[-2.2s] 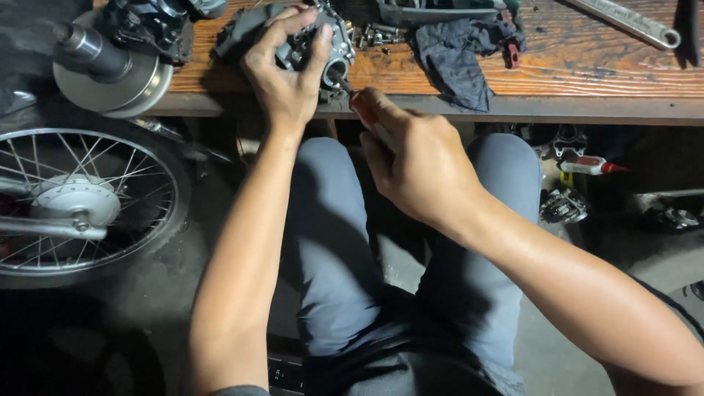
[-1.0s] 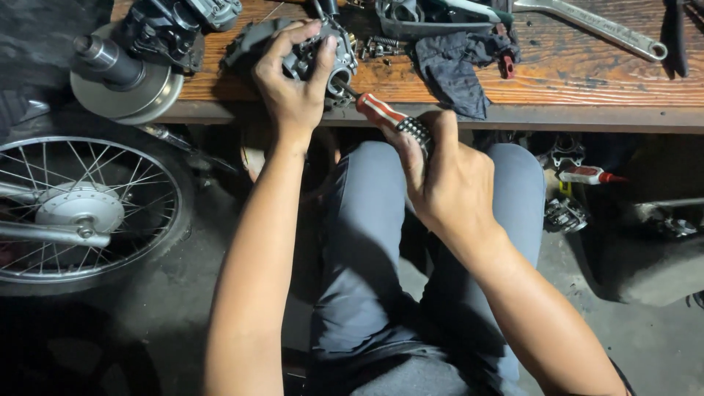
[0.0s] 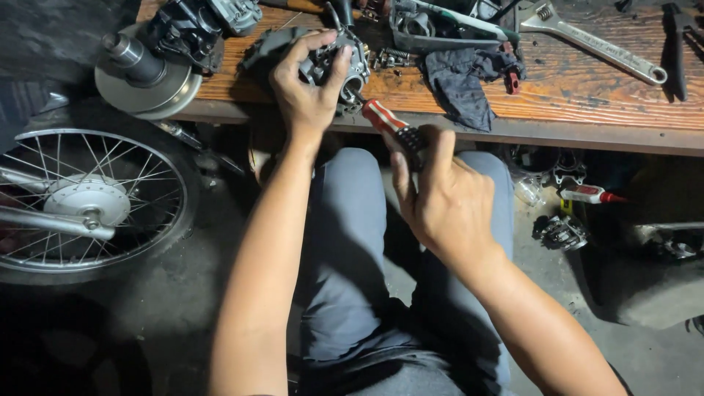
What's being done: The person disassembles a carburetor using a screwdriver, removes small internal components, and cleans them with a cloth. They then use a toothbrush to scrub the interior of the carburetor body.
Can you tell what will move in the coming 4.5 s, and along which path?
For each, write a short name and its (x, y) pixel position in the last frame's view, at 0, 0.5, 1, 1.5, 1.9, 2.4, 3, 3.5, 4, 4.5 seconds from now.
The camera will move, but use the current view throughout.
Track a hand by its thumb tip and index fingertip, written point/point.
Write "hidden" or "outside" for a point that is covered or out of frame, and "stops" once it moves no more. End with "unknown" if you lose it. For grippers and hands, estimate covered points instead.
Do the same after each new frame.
open silver carburetor body: (341, 69) (337, 69) (334, 67) (327, 54) (327, 54) (327, 54) (327, 54) (322, 44) (339, 52) (355, 97)
stars-and-stripes screwdriver: (387, 121) (386, 123) (401, 117) (496, 86) (497, 81) (487, 88) stops
gray-green cleaning cloth: (264, 52) (264, 52) (264, 52) (264, 52) (293, 30) outside (497, 34) outside outside (376, 85)
left hand: (347, 54)/(334, 38) (348, 51)/(334, 36) (350, 51)/(330, 26) (269, 21)/outside (288, 41)/(291, 52) outside (466, 86)/(439, 22) (338, 45)/(312, 16) (362, 86)/(326, 18) (408, 130)/(354, 60)
right hand: (401, 152)/(430, 132) (391, 153)/(420, 130) (414, 160)/(439, 123) (521, 113)/(528, 77) (524, 107)/(531, 69) (513, 105)/(534, 63) (505, 30)/(495, 8) outside outside (382, 111)/(374, 81)

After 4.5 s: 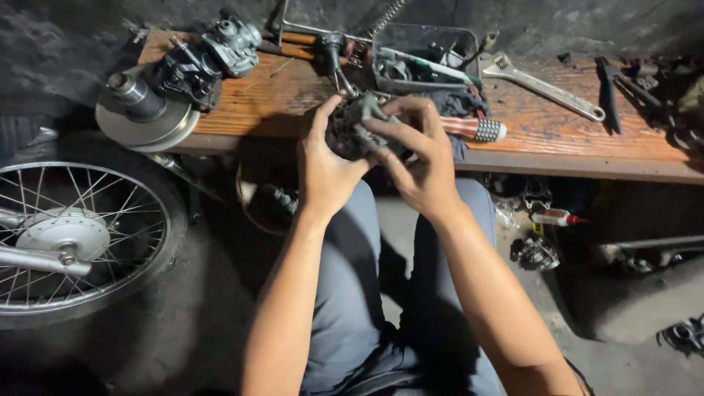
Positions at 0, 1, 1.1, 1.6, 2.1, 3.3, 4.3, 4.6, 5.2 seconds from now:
open silver carburetor body: (348, 130) (404, 158) (408, 161) (411, 175) (409, 177) (371, 186) (411, 193) (391, 190) (350, 179)
gray-green cleaning cloth: (372, 121) (460, 178) (473, 178) (455, 184) (469, 199) (406, 215) (446, 195) (457, 250) (396, 222)
left hand: (393, 157)/(345, 99) (429, 176)/(384, 145) (425, 179)/(383, 148) (439, 202)/(402, 147) (432, 198)/(402, 162) (399, 205)/(383, 172) (445, 214)/(408, 172) (421, 205)/(379, 172) (380, 193)/(339, 170)
right hand: (373, 141)/(366, 117) (439, 175)/(444, 164) (484, 163)/(478, 151) (436, 186)/(440, 170) (482, 180)/(475, 175) (398, 173)/(403, 174) (435, 197)/(440, 178) (470, 207)/(459, 231) (411, 202)/(406, 213)

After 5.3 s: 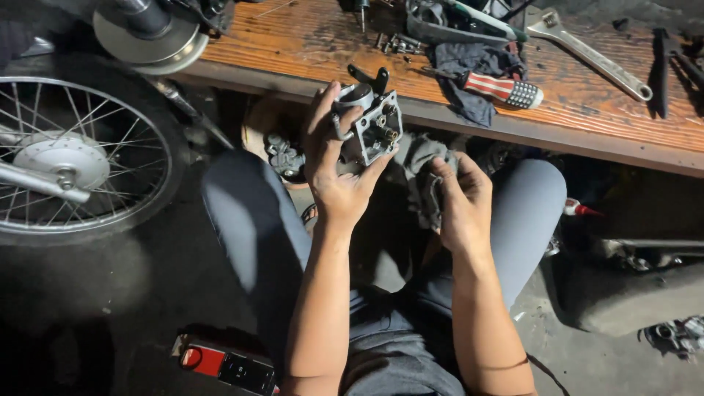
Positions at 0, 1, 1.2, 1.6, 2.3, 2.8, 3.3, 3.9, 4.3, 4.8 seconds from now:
open silver carburetor body: (372, 124) (382, 124) (401, 118) (420, 110) (413, 28) (410, 31) (411, 27) (408, 36) (422, 40) (423, 37)
gray-green cleaning cloth: (424, 173) (431, 166) (430, 154) (448, 141) (422, 86) (409, 86) (408, 108) (422, 92) (448, 70) (432, 68)
left hand: (401, 143)/(362, 111) (411, 142)/(371, 107) (417, 135)/(391, 102) (435, 133)/(411, 92) (374, 28)/(404, 11) (401, 49)/(400, 5) (415, 61)/(401, 8) (422, 61)/(401, 18) (428, 72)/(423, 22) (389, 34)/(405, 10)
right hand: (439, 156)/(432, 164) (450, 140)/(452, 131) (443, 143)/(452, 133) (466, 129)/(467, 118) (400, 97)/(414, 45) (416, 79)/(415, 57) (411, 74)/(413, 57) (431, 75)/(432, 36) (432, 77)/(444, 70) (422, 82)/(424, 53)

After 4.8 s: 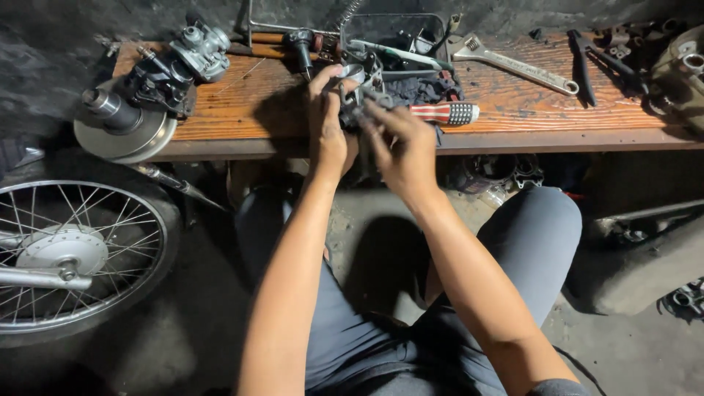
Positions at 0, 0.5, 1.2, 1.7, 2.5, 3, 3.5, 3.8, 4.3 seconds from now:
open silver carburetor body: (361, 91) (364, 94) (363, 97) (363, 99) (312, 101) (295, 95) (295, 89) (282, 86) (282, 86)
gray-green cleaning cloth: (372, 116) (368, 160) (372, 158) (384, 154) (401, 142) (398, 136) (399, 137) (393, 131) (297, 152)
left hand: (330, 94)/(341, 72) (364, 126)/(364, 93) (366, 125)/(360, 89) (376, 117)/(358, 89) (343, 123)/(292, 82) (324, 120)/(276, 72) (334, 118)/(238, 59) (390, 163)/(350, 120) (313, 157)/(302, 141)
right hand: (367, 128)/(362, 105) (368, 142)/(370, 126) (371, 139)/(370, 127) (376, 130)/(378, 109) (436, 118)/(434, 113) (432, 126)/(432, 114) (432, 120)/(432, 111) (427, 116)/(426, 113) (320, 171)/(313, 163)

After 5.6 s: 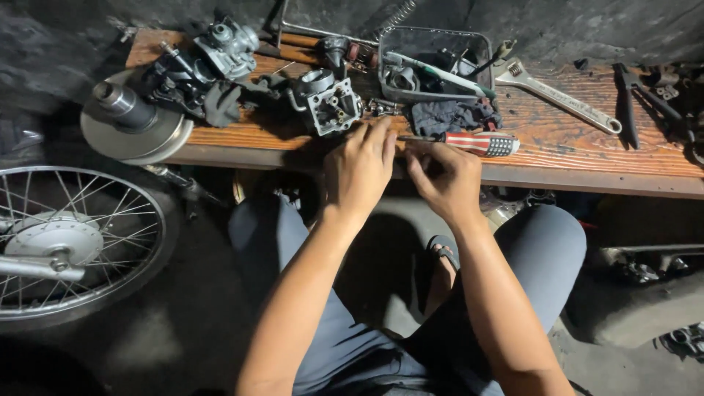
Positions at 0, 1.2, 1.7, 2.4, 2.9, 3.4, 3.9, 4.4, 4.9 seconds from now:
gray-green cleaning cloth: (224, 101) (224, 101) (224, 101) (266, 85) (262, 107) (257, 100) (255, 103) (270, 106) (270, 94)
small brass carburetor jet: (400, 137) (409, 146) (386, 152) (306, 118) (276, 107) (274, 109) (261, 105) (268, 113) (305, 112)
left hand: (394, 135)/(391, 124) (408, 155)/(406, 151) (379, 155)/(368, 165) (277, 81)/(265, 83) (274, 109)/(271, 107) (257, 107)/(257, 112) (256, 108)/(262, 106) (269, 118)/(268, 110) (263, 93)/(250, 84)
right hand: (408, 161)/(408, 153) (418, 141)/(411, 154) (397, 150)/(392, 160) (316, 113)/(312, 117) (280, 112)/(279, 117) (283, 108)/(282, 112) (264, 109)/(274, 103) (273, 121)/(269, 114) (308, 118)/(306, 111)

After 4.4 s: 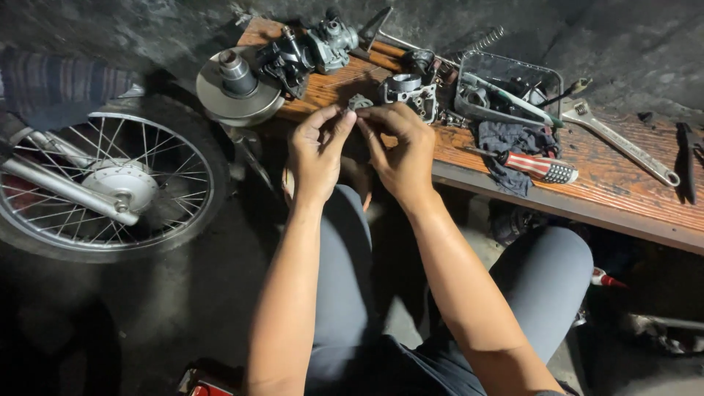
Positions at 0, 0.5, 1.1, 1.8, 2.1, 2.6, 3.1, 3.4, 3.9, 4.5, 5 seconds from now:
open silver carburetor body: (410, 96) (410, 96) (403, 104) (403, 105) (400, 106) (402, 107) (403, 105) (403, 109) stops
small brass carburetor jet: (357, 113) (390, 118) (417, 114) hidden hidden hidden hidden hidden hidden hidden hidden
orange and dark red screwdriver: (444, 70) (444, 70) (444, 70) (444, 70) (444, 70) (444, 70) (444, 70) (444, 70) (436, 72) (436, 60) (434, 45)
left hand: (351, 119)/(350, 112) (352, 96)/(341, 87) (417, 137)/(386, 73) (408, 137)/(394, 85) (397, 139)/(393, 86) (405, 141)/(399, 89) (405, 142)/(398, 88) (412, 138)/(394, 87) (407, 140)/(375, 77) stops
right hand: (360, 121)/(358, 114) (392, 123)/(392, 117) (423, 126)/(424, 114) (419, 124)/(423, 119) (412, 117)/(431, 116) (413, 130)/(430, 131) (417, 137)/(430, 129) (426, 131)/(431, 133) (447, 76)/(447, 68) (442, 64)/(431, 55) (445, 45)/(441, 35)

